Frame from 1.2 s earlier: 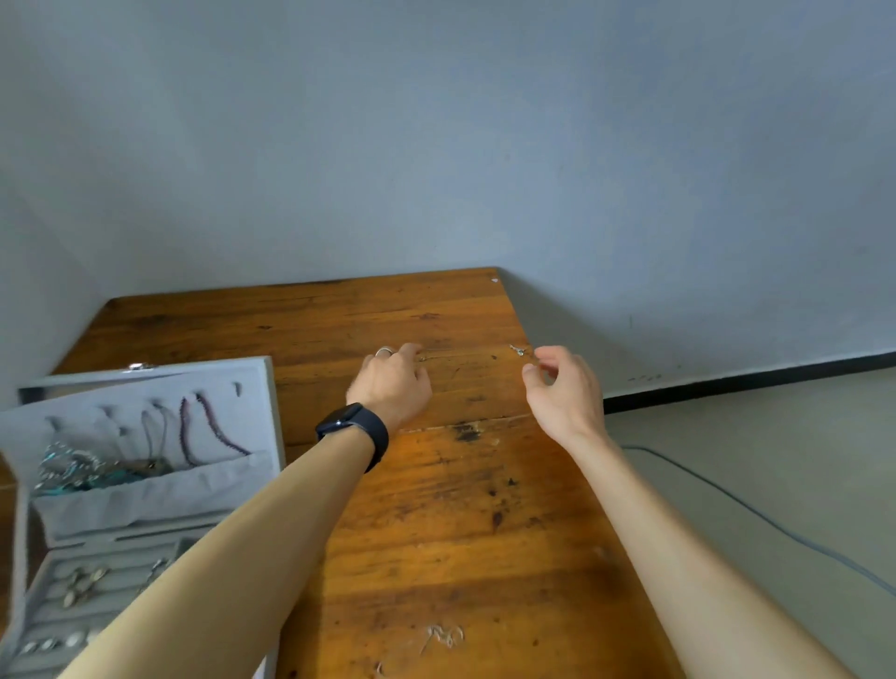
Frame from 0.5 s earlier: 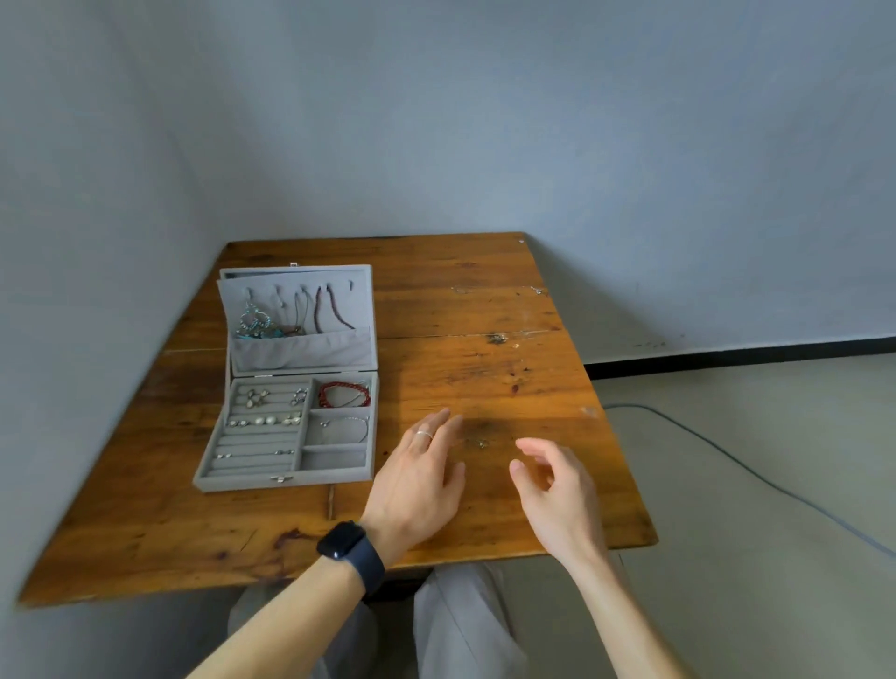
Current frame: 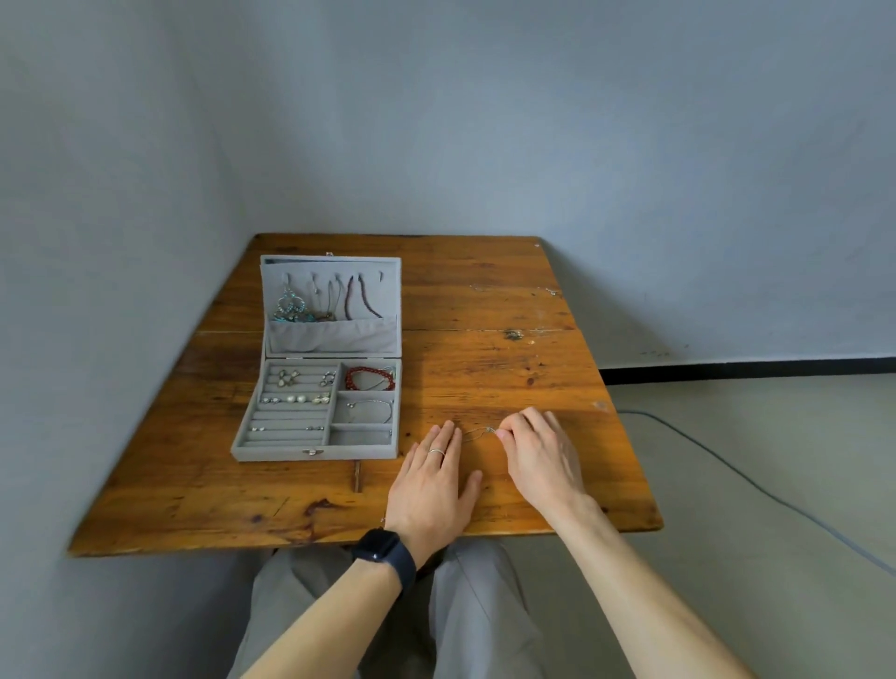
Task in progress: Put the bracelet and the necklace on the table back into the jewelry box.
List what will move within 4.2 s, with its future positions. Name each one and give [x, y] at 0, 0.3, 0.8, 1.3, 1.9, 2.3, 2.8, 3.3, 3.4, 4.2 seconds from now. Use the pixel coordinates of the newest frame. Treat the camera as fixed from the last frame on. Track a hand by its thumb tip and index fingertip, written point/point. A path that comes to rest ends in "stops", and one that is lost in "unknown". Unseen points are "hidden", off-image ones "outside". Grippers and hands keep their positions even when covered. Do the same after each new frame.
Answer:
thin silver chain bracelet: [484, 430] [491, 437] [507, 450] [487, 471] [523, 415] [540, 337] [533, 304] [542, 309] stops
left hand: [477, 464]/[455, 419] [480, 463]/[457, 418] [513, 454]/[507, 452] [477, 457]/[469, 458] [482, 412]/[478, 399] [493, 345]/[490, 322] [494, 320]/[486, 298] [494, 321]/[486, 299] [494, 321]/[486, 300] [395, 464]/[405, 436]
right hand: [503, 432]/[506, 435] [518, 429]/[515, 433] [504, 435]/[504, 445] [506, 466]/[495, 475] [524, 389]/[519, 397] [546, 311]/[540, 319] [543, 288]/[539, 293] [570, 298]/[568, 303] [571, 300]/[570, 306] [475, 494]/[470, 477]

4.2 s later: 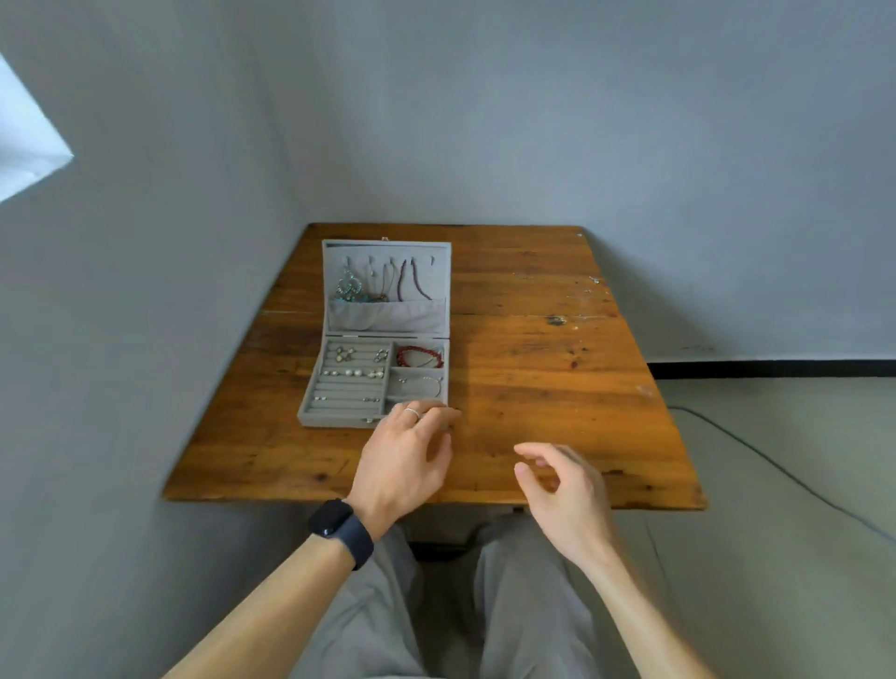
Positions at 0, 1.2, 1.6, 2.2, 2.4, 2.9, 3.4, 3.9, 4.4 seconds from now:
left hand: [446, 434]/[454, 410] [429, 485]/[426, 477] [488, 418]/[481, 414] [590, 313]/[583, 316] [596, 303]/[589, 305] [598, 299]/[593, 300] [596, 299]/[591, 301] [557, 293]/[566, 282] [351, 280]/[322, 242]
right hand: [521, 466]/[516, 451] [494, 489]/[487, 484] [552, 458]/[546, 452] [626, 331]/[619, 331] [609, 308]/[603, 307] [608, 308]/[605, 307] [608, 308]/[607, 306] [584, 318]/[585, 307] [428, 373]/[449, 343]

